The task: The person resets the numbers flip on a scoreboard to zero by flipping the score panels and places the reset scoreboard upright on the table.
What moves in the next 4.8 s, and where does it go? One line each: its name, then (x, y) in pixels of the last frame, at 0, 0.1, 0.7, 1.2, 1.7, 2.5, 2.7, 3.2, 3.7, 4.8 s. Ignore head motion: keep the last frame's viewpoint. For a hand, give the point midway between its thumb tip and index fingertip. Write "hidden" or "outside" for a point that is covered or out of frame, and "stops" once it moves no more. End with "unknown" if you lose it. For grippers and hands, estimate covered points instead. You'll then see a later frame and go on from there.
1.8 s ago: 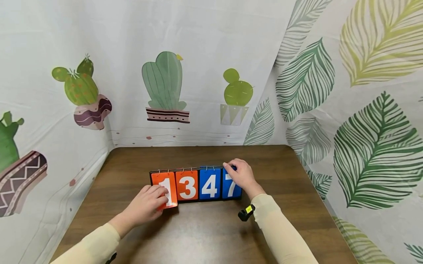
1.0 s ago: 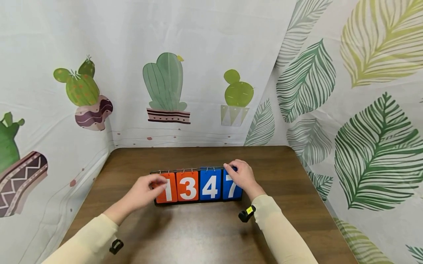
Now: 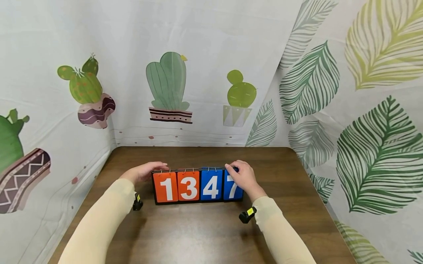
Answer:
orange flip card (0 front, 1 back): hidden hidden hidden hidden (163, 159) (162, 153) (161, 154) (163, 163) (166, 176) (166, 192)
left hand: (163, 166) (162, 167) (165, 171) (163, 171) (157, 151) (157, 141) (158, 147) (158, 165) (160, 183) (162, 205)

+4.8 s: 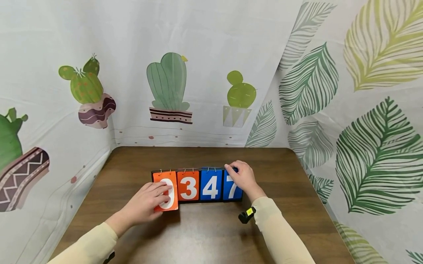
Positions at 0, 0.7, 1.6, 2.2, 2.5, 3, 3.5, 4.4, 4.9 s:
left hand: (162, 205) (162, 204) (172, 156) (189, 149) (190, 157) (192, 164) (189, 161) (188, 157) (184, 144)

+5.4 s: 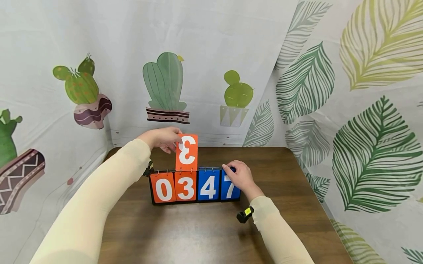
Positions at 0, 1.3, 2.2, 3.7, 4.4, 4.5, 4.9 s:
orange flip card (2 front, 3 back): (187, 153) (186, 159) (187, 185) stops
left hand: (180, 141) (180, 159) (181, 194) (183, 170) (192, 165) stops

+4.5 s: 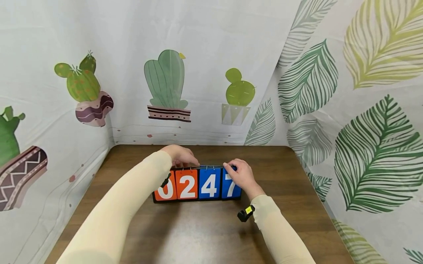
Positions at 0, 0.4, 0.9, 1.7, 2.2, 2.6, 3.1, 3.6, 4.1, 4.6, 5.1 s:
orange flip card (1 front, 2 back): hidden hidden hidden (189, 163) (188, 158) (188, 157) (188, 155) (189, 151) (188, 150) (188, 162) (187, 182)
left hand: (193, 164) (195, 164) (190, 160) (187, 157) (180, 151) (179, 148) (181, 148) (186, 144) (187, 142) (184, 165) (187, 193)

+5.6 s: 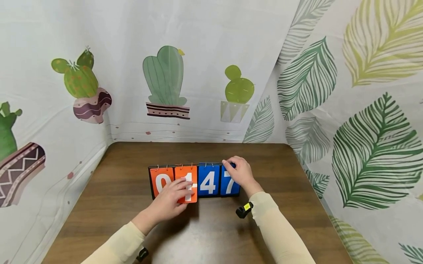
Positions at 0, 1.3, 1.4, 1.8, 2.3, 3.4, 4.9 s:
left hand: (188, 197) (185, 192) (185, 186) (184, 156) (187, 159) (188, 159) (176, 142)

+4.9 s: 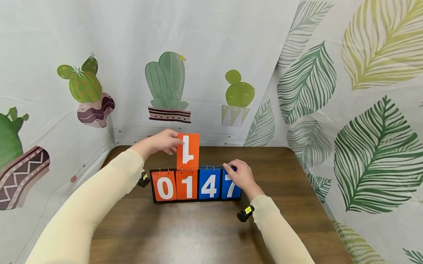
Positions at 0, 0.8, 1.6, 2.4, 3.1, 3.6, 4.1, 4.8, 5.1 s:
orange flip card (0 front, 1 back): (188, 151) (189, 174) (186, 189) (187, 185) stops
left hand: (177, 145) (181, 182) (182, 201) (169, 183) (157, 169) stops

